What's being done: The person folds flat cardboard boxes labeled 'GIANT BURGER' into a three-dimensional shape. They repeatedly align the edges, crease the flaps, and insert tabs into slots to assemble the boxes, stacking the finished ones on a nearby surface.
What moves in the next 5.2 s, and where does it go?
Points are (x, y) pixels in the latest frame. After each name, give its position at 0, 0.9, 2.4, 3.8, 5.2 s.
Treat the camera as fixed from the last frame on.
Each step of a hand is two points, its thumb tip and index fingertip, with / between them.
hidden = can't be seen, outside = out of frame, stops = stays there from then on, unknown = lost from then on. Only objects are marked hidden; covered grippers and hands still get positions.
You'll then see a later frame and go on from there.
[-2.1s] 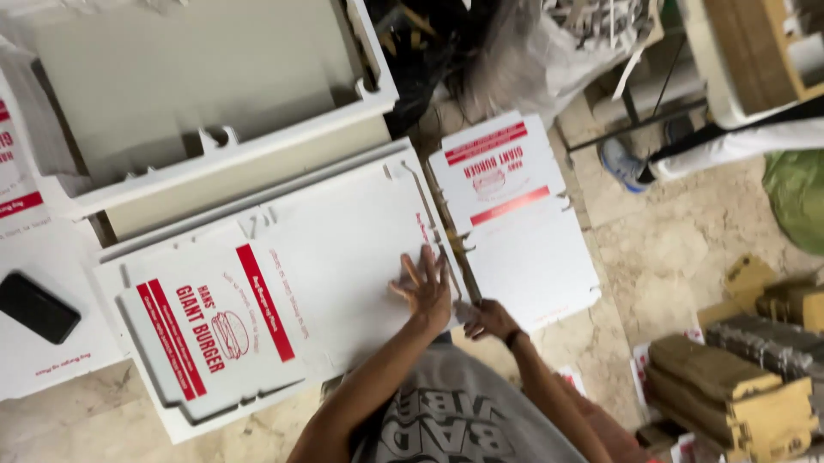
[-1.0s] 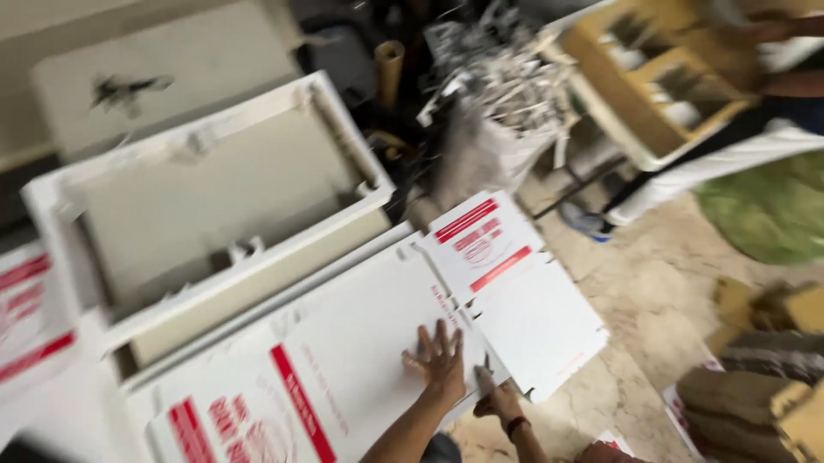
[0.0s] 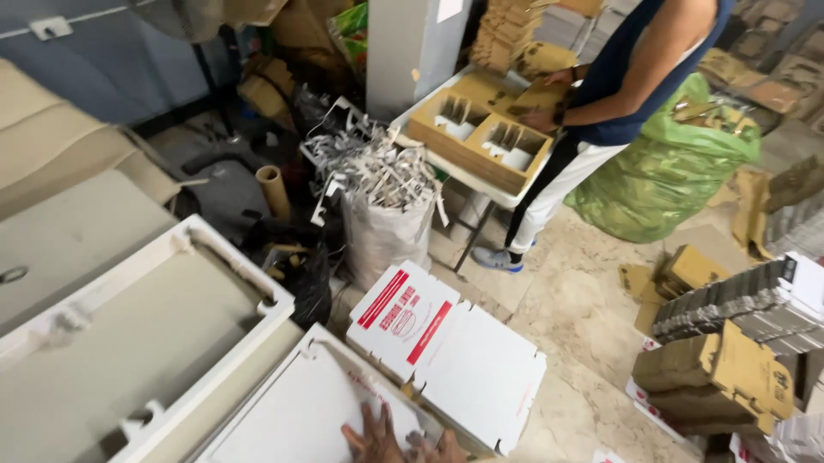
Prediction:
white cardboard offcut frame: (303, 431) outside outside outside outside
left hand: (409, 428)/(383, 397) outside outside outside outside
right hand: (419, 427)/(429, 415) outside outside (414, 392)/(418, 377) (342, 325)/(353, 325)

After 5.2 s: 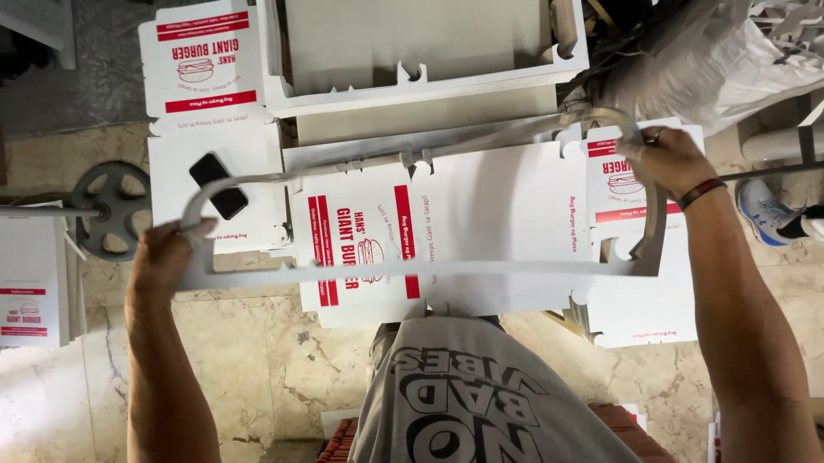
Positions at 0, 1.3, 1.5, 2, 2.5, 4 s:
white cardboard offcut frame: (425, 206) outside outside (402, 1) (407, 18) (408, 5)
left hand: (215, 226)/(213, 226) (182, 47)/(175, 32) (240, 50)/(231, 50) (292, 74)/(245, 23) (295, 125)/(303, 107) (308, 242)/(287, 227)
right hand: (619, 147)/(623, 156) outside outside outside (537, 90)/(530, 81) (552, 208)/(574, 202)

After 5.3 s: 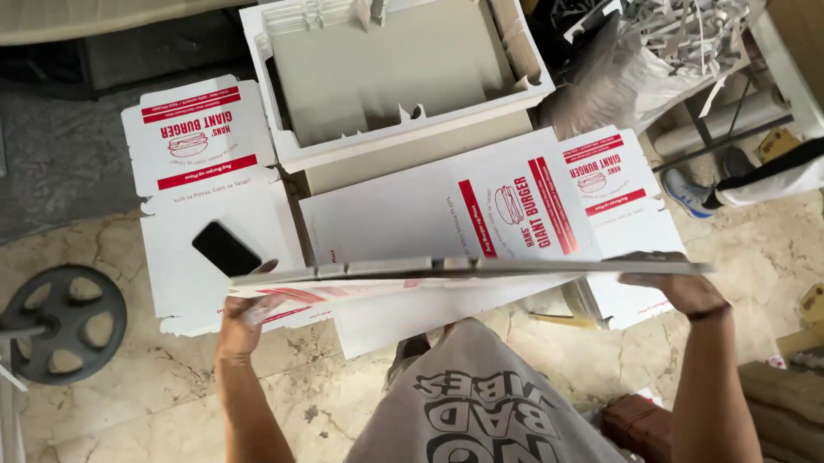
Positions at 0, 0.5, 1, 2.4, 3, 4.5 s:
bunch of die-cut Giant Burger box blanks: (470, 277) (444, 297) (684, 252) (613, 223) (637, 211) (637, 211)
bunch of Giant Burger sheets with borders: (451, 231) (451, 231) (451, 231) (451, 231) (442, 234) (432, 236)
left hand: (280, 295)/(275, 272) (308, 286)/(325, 269) (539, 136)/(533, 116) (577, 153)/(574, 135) (372, 298)/(329, 287) (336, 323)/(335, 311)
right hand: (666, 246)/(619, 266) (630, 285)/(604, 265) outside/(810, 383) (651, 309)/(653, 320) (583, 256)/(587, 260) (595, 246)/(592, 242)

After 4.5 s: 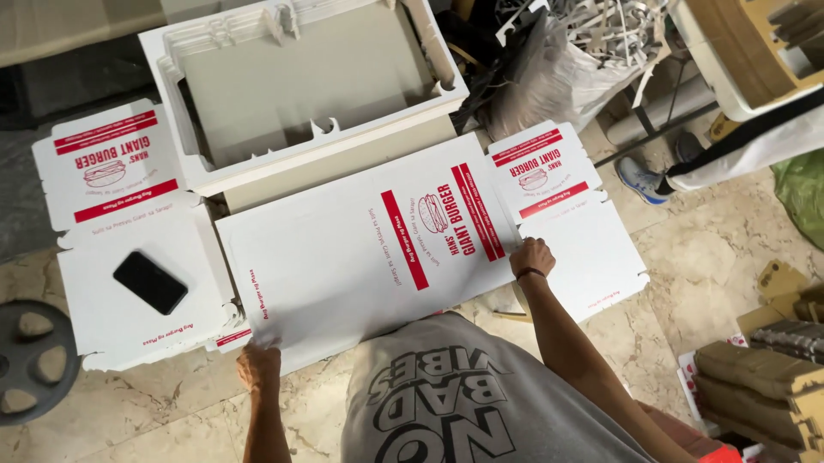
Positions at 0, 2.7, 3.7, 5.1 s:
bunch of Giant Burger sheets with borders: (371, 251) (402, 248) (369, 259) (365, 265)
left hand: (270, 349)/(270, 336) (256, 377)/(240, 365) (497, 258)/(451, 219) (429, 235)/(450, 201)
right hand: (526, 252)/(525, 247) (521, 287)/(520, 268) (500, 277)/(500, 309) (468, 191)/(484, 205)

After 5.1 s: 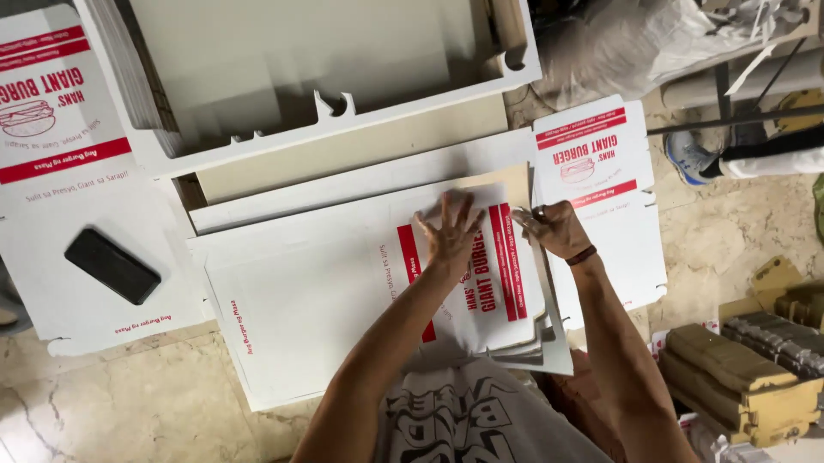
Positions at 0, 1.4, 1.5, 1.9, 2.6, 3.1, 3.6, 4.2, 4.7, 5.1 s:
bunch of Giant Burger sheets with borders: (376, 289) (386, 283) (386, 275) (398, 261) (407, 241) (399, 245) (411, 244) (420, 246) (421, 238) (391, 265)
left hand: (453, 252)/(484, 216) (407, 323)/(430, 289) (391, 346)/(419, 313) (402, 348)/(445, 337) (404, 330)/(446, 320) (419, 333)/(454, 302) (410, 316)/(438, 290) (284, 383)/(320, 344) (289, 371)/(325, 343) (373, 227)/(358, 182)
right hand: (513, 220)/(530, 243) (546, 283)/(550, 305) (534, 337)/(527, 351) (434, 352)/(438, 371) (435, 338)/(438, 336) (438, 338)/(436, 338) (431, 341)/(428, 361) (298, 403)/(305, 396) (298, 393)/(301, 396) (344, 369)/(338, 368)

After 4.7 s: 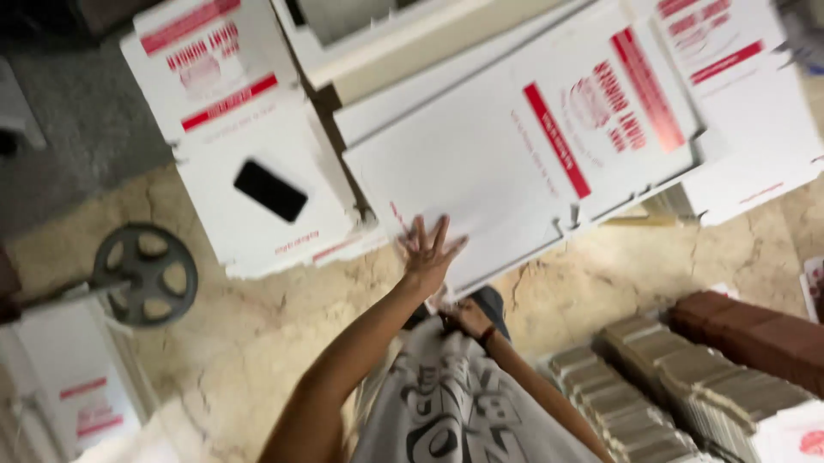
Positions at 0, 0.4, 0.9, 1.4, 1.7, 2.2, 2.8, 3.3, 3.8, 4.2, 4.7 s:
bunch of Giant Burger sheets with borders: (528, 148) (508, 167) (543, 173) (472, 106) (504, 182) (494, 175) (508, 153) (496, 163) (487, 153) (468, 164) (469, 164)
left hand: (430, 273)/(460, 243) (493, 114)/(474, 73) (527, 107)/(508, 116) (341, 176)/(339, 163) (437, 268)/(417, 254) (444, 276)/(441, 273) (589, 166)/(568, 144) (628, 139)/(647, 91) (624, 128)/(643, 96) (665, 145)/(674, 110) (661, 163)/(668, 116)
right hand: (436, 308)/(438, 314) (484, 262)/(475, 269) (522, 294)/(516, 289) (690, 111)/(704, 102) (636, 51)/(634, 40) (693, 98)/(700, 90) (699, 93)/(692, 105) (677, 72)/(660, 76) (681, 86)/(683, 98) (682, 144)/(686, 145) (683, 172)/(675, 186)

